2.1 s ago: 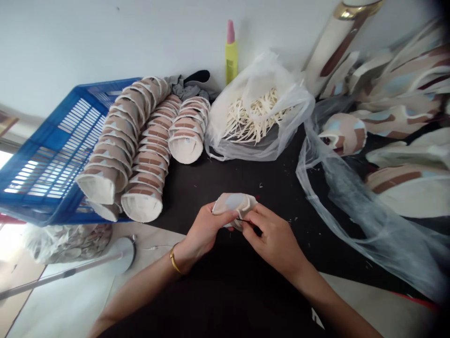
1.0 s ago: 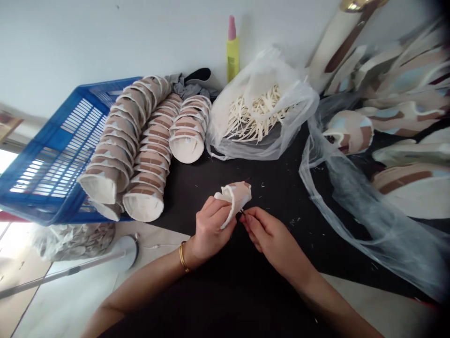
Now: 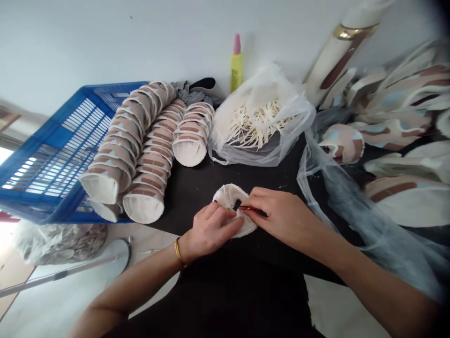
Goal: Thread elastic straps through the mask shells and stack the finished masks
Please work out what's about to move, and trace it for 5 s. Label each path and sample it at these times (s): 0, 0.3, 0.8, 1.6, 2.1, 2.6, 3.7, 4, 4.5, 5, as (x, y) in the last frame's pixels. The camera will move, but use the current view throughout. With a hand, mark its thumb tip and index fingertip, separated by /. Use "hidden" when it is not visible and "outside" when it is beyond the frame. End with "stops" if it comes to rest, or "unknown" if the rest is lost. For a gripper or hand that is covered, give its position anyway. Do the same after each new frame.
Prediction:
beige and brown fabric shell with white elastic lacing: (233, 207) (230, 197) (231, 198) (231, 199) (228, 196) (232, 198) (232, 198) (231, 197) (230, 193) (235, 202)
small hook tool with red-brown handle: (252, 209) (266, 192) (240, 210) (239, 210) (246, 210) (247, 209) (245, 208) (243, 210) (236, 206) (249, 202)
left hand: (233, 221)/(244, 222) (229, 201)/(230, 200) (232, 203)/(230, 200) (230, 206)/(230, 204) (228, 197)/(226, 197) (237, 202)/(234, 199) (236, 201)/(232, 197) (236, 200)/(233, 197) (232, 205)/(236, 213) (232, 196)/(232, 197)
right hand: (244, 208)/(242, 213) (262, 197)/(253, 195) (246, 213)/(240, 215) (247, 214)/(243, 217) (251, 212)/(247, 212) (240, 207)/(241, 214) (248, 211)/(243, 215) (248, 213)/(244, 219) (240, 206)/(237, 217) (250, 203)/(245, 203)

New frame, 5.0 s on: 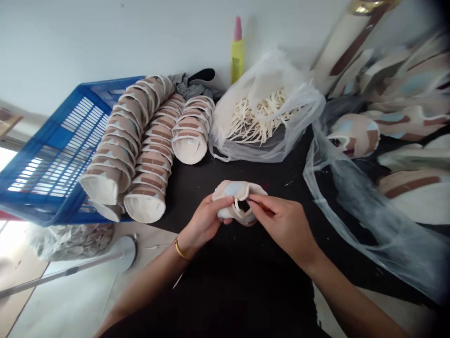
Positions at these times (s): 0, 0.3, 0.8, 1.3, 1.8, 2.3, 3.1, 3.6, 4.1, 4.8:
beige and brown fabric shell with white elastic lacing: (238, 201) (240, 208) (238, 206) (238, 209) (234, 207) (235, 209) (233, 201) (228, 201) (225, 200) (222, 197)
small hook tool with red-brown handle: (253, 201) (258, 207) (257, 210) (253, 211) (255, 206) (256, 209) (258, 213) (250, 207) (249, 205) (248, 209)
left hand: (235, 195)/(235, 196) (245, 205)/(243, 206) (237, 205)/(236, 207) (240, 210)/(239, 210) (234, 201)/(235, 204) (232, 198)/(234, 203) (232, 218)/(235, 206) (230, 211)/(236, 210) (236, 212)/(233, 211) (229, 209)/(227, 209)
right hand: (255, 203)/(249, 202) (250, 207)/(248, 215) (248, 210)/(249, 215) (245, 216)/(250, 222) (243, 215)/(247, 221) (250, 216)/(247, 214) (244, 211)/(242, 207) (236, 208)/(239, 209) (235, 201)/(240, 206) (243, 213)/(240, 213)

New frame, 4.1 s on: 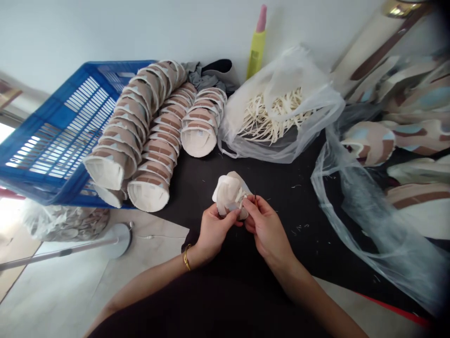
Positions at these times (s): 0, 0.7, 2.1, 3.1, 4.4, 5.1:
beige and brown fabric shell with white elastic lacing: (231, 195) (228, 192) (232, 190) (244, 197) (253, 202) (252, 201)
small hook tool with red-brown handle: (256, 203) (254, 207) (237, 209) (261, 213) hidden (258, 204)
left hand: (242, 209)/(238, 207) (234, 205)/(232, 205) (227, 206)/(237, 206) (244, 210)/(243, 211) (234, 203)/(244, 192) (242, 199)/(250, 187)
right hand: (243, 198)/(246, 203) (249, 210)/(246, 210) (239, 204)/(234, 214) (251, 210)/(244, 216) (265, 225)/(251, 221) (257, 202)/(256, 203)

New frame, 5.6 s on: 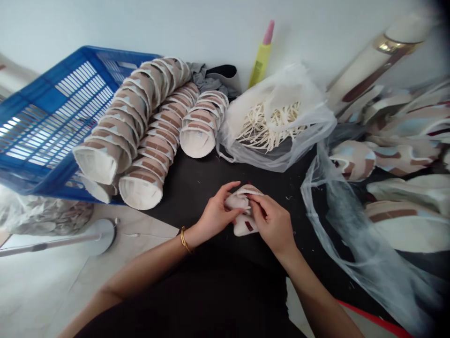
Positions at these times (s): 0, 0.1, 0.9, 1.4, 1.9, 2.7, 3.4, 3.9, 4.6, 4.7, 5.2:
beige and brown fabric shell with white elastic lacing: (245, 208) (245, 208) (243, 210) (243, 210) (242, 208) (252, 216) (247, 202) (249, 208) (246, 206) (245, 206) (241, 207)
small hook tool with red-brown handle: hidden hidden hidden hidden hidden (282, 205) (267, 215) (263, 213) hidden hidden hidden
left hand: (244, 211)/(240, 184) (244, 208)/(238, 184) (243, 205)/(238, 195) (243, 204)/(242, 193) (237, 202)/(237, 183) (247, 228)/(252, 214) (250, 209)/(246, 196) (256, 211)/(252, 199) (251, 206)/(247, 201) (251, 205)/(247, 202) (245, 200)/(244, 202)
right hand: (254, 203)/(245, 196) (254, 203)/(245, 197) (250, 209)/(240, 202) (253, 207)/(241, 201) (248, 208)/(237, 200) (271, 209)/(274, 198) (267, 214)/(262, 209) (261, 213)/(259, 203) (260, 205)/(251, 196) (260, 204)/(250, 196) (256, 206)/(247, 198)

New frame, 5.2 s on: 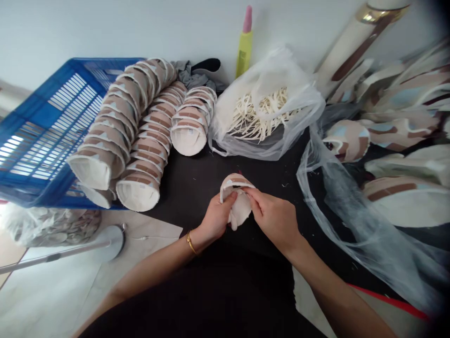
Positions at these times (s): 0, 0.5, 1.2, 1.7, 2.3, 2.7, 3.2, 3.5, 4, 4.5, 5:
beige and brown fabric shell with white elastic lacing: (237, 199) (237, 200) (236, 194) (240, 194) (248, 196) (250, 204) (239, 211) (230, 205) (220, 204) (209, 197) (213, 196)
small hook tool with red-brown handle: hidden hidden hidden hidden hidden hidden hidden hidden hidden (246, 182) (236, 205)
left hand: (239, 191)/(239, 194) (242, 193)/(241, 195) (238, 192)/(238, 192) (234, 182)/(237, 185) (245, 193)/(248, 186) (228, 198)/(230, 190) (225, 200)/(221, 202) (216, 197)/(214, 199) (203, 197)/(204, 197) (209, 184)/(213, 186) (208, 192)/(207, 194)
right hand: (251, 196)/(242, 189) (248, 194)/(244, 188) (246, 195)/(240, 188) (263, 204)/(255, 193) (258, 216)/(248, 197) (263, 209)/(255, 209) (254, 215)/(249, 211) (240, 216)/(239, 208) (233, 212)/(249, 224) (234, 190)/(236, 188) (223, 200)/(219, 199)

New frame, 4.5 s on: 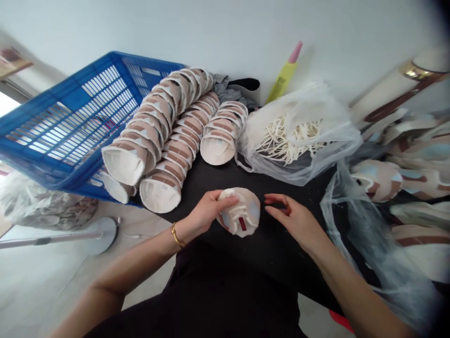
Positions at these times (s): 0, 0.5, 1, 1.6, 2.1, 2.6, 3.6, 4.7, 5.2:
beige and brown fabric shell with white elastic lacing: (239, 211) (244, 212) (248, 218) (254, 218) (255, 218) (268, 235) (216, 163) (219, 153) (219, 153)
small hook tool with red-brown handle: (276, 203) (265, 225) (252, 226) (256, 221) (254, 221) (293, 216) (229, 169) outside (414, 168)
beige, brown and blue unlaced fabric shell: (377, 180) (377, 180) (377, 180) (377, 180) (377, 180) (377, 180) (377, 180) (377, 180) (389, 182)
left hand: (242, 199)/(241, 201) (239, 207)/(235, 208) (245, 216)/(244, 204) (252, 217)/(251, 203) (251, 226)/(249, 202) (255, 233)/(255, 214) (209, 170)/(216, 166) (225, 175)/(227, 164) (265, 221)/(277, 213)
right hand: (264, 209)/(263, 206) (252, 218)/(245, 215) (254, 224)/(245, 218) (251, 221)/(253, 225) (253, 222)/(253, 224) (269, 220)/(267, 215) (230, 163)/(222, 165) outside/(428, 229) (406, 167)/(406, 168)

